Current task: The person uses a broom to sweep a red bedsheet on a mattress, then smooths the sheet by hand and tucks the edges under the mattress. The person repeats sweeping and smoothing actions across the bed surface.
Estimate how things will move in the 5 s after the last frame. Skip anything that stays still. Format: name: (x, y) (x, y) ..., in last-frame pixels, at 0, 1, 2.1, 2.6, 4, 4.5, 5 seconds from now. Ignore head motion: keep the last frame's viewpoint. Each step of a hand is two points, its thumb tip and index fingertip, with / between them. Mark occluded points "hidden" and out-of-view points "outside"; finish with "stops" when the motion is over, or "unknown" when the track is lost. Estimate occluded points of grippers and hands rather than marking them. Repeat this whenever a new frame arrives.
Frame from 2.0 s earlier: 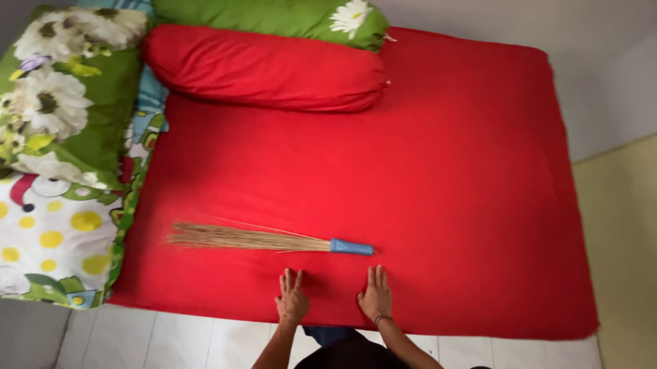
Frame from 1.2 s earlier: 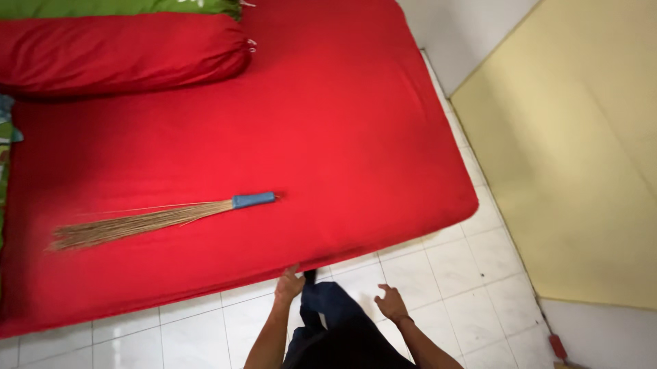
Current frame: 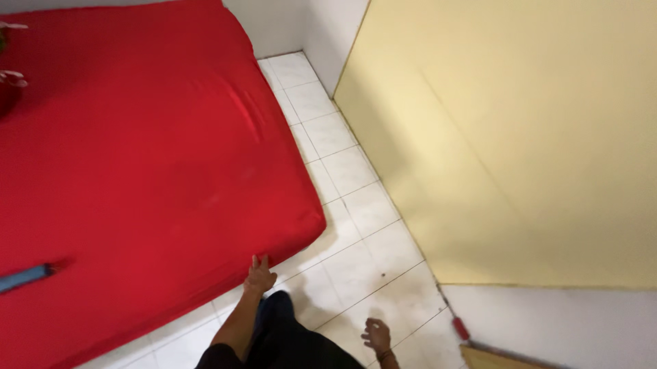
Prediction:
red bedsheet: (144, 174) (144, 174) (204, 133) (202, 135) (211, 123) (208, 117) (200, 125)
left hand: (279, 273)/(266, 250) (304, 189)/(288, 197) (300, 108)/(279, 100) (298, 95)/(282, 84) (279, 88)/(258, 85) (293, 87)/(276, 75) (299, 90)/(282, 72)
right hand: (364, 315)/(363, 314) (388, 151)/(385, 154) (330, 102)/(328, 109) (292, 92)/(295, 98) (297, 97)/(300, 103) (302, 101)/(302, 112) (301, 102)/(302, 111)

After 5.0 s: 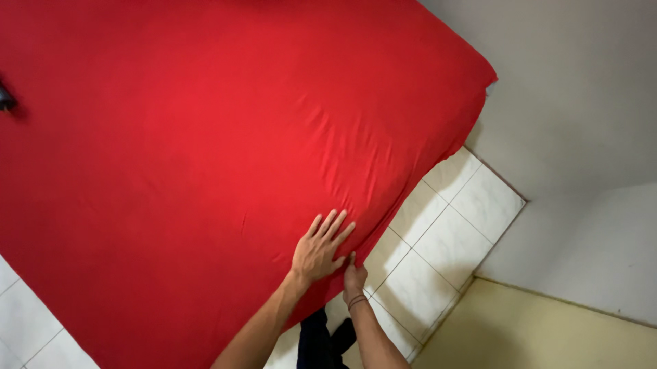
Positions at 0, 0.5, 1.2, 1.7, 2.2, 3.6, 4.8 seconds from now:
red bedsheet: (221, 154) (226, 144) (256, 123) (291, 120) (297, 132) (273, 132) (256, 138)
left hand: (344, 258)/(352, 221) (356, 243)/(367, 201) (381, 216)/(380, 176) (427, 183)/(443, 161) (449, 176)/(462, 148) (434, 175)/(444, 158) (442, 131)/(442, 132)
right hand: (354, 250)/(349, 253) (399, 203)/(388, 207) (412, 199)/(407, 200) (459, 163)/(447, 166) (451, 164)/(439, 170) (427, 120)/(424, 131) (414, 121)/(405, 132)

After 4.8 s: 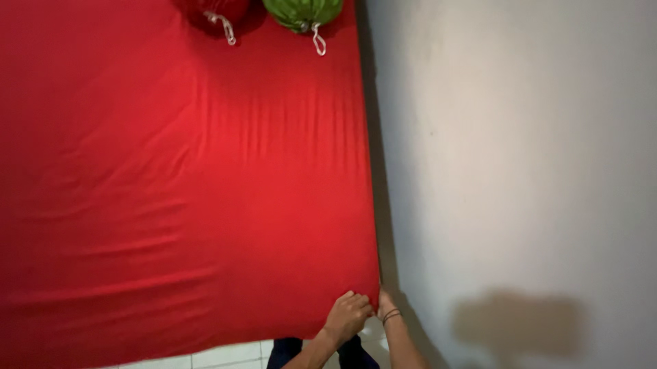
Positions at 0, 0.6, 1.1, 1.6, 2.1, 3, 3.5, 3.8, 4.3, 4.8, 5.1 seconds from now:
red bedsheet: (190, 179) (190, 225) (174, 236) (164, 235) (163, 199) (145, 173) (142, 196) (153, 193) (147, 201) (152, 205) (155, 212)
left hand: (368, 315)/(367, 315) (370, 274)/(363, 269) (376, 277)/(369, 279) (293, 283)/(258, 278) (246, 264)/(238, 258) (189, 265)/(161, 275) (152, 342)/(167, 333) (163, 345)/(172, 341) (150, 344)/(169, 332) (169, 335)/(184, 326) (171, 340)/(181, 327)
right hand: (376, 278)/(363, 282) (393, 229)/(389, 243) (387, 235)/(387, 252) (380, 208)/(399, 196) (271, 263)/(258, 241) (163, 206)/(143, 183) (153, 264)/(126, 254) (155, 188)/(145, 161) (153, 319)/(123, 314) (198, 165)/(188, 140) (162, 315)/(135, 301)

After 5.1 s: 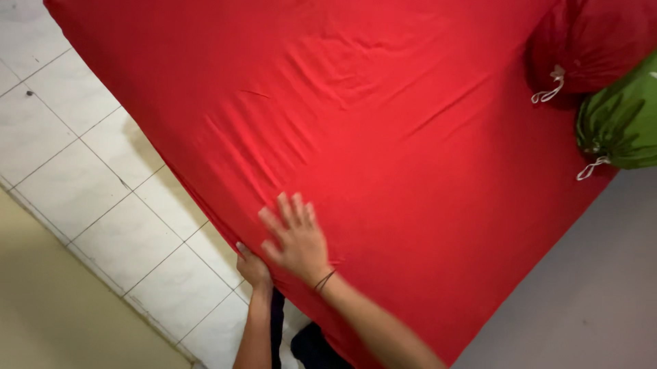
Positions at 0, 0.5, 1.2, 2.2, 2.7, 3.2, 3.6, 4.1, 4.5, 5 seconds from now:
red bedsheet: (344, 149) (343, 156) (378, 158) (355, 135) (336, 121) (330, 115) (319, 119) (322, 133) (367, 141) (365, 149)
left hand: (237, 241)/(247, 233) (235, 240)/(253, 241) (279, 260)/(283, 254) (207, 196)/(225, 192) (197, 199)/(212, 200) (211, 205)/(220, 212) (220, 192)/(219, 201) (215, 198)/(193, 201) (258, 149)/(249, 128) (373, 297)/(384, 263)
right hand: (267, 241)/(266, 208) (314, 282)/(340, 249) (339, 269)/(350, 242) (249, 218)/(245, 184) (379, 112)/(408, 94) (223, 89)/(227, 50) (188, 160)/(187, 126) (241, 286)/(241, 261) (395, 220)/(425, 205) (465, 290)/(501, 297)

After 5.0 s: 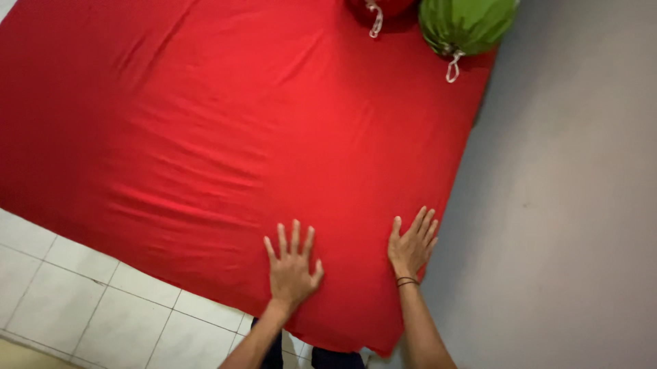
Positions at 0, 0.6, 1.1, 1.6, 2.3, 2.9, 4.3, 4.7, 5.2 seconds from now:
red bedsheet: (251, 149) (251, 152) (261, 151) (269, 146) (290, 117) (290, 111) (233, 151) (226, 148) (234, 129)
left hand: (319, 260)/(308, 226) (362, 269)/(362, 238) (365, 245)/(357, 212) (379, 177)/(370, 147) (412, 251)/(422, 225) (415, 274)/(405, 267) (423, 201)/(426, 162) (424, 199)/(421, 158) (422, 197)/(428, 160)
right hand: (397, 217)/(427, 207) (397, 244)/(421, 241) (355, 178)/(372, 153) (409, 219)/(419, 223) (346, 130)/(357, 103) (433, 128)/(452, 135) (436, 136)/(433, 142) (425, 122)/(445, 124) (446, 112)/(454, 122)

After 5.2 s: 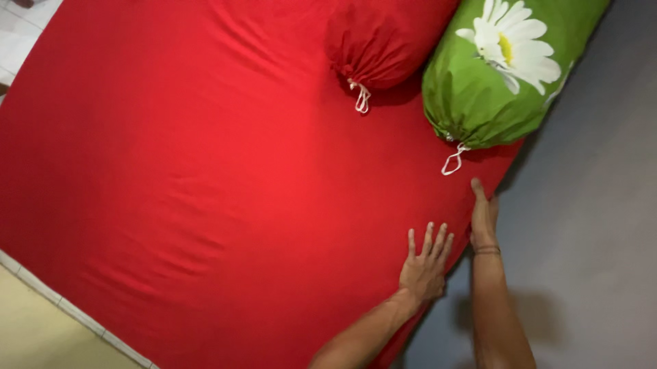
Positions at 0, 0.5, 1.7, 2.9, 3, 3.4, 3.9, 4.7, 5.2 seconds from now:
red bedsheet: (236, 184) (244, 172) (244, 178) (239, 168) (233, 163) (239, 172) (219, 190) stops
left hand: (439, 274)/(449, 235) (453, 283)/(461, 240) (484, 232)/(495, 191) (449, 260)/(440, 217) (445, 266)/(440, 225) (403, 340)/(412, 316) outside outside outside
right hand: (478, 179)/(489, 184) (505, 164)/(504, 166) (528, 132)/(522, 125) (504, 156)/(483, 166) (500, 162)/(482, 167) (436, 240)/(455, 231) (363, 327)/(388, 306) outside outside

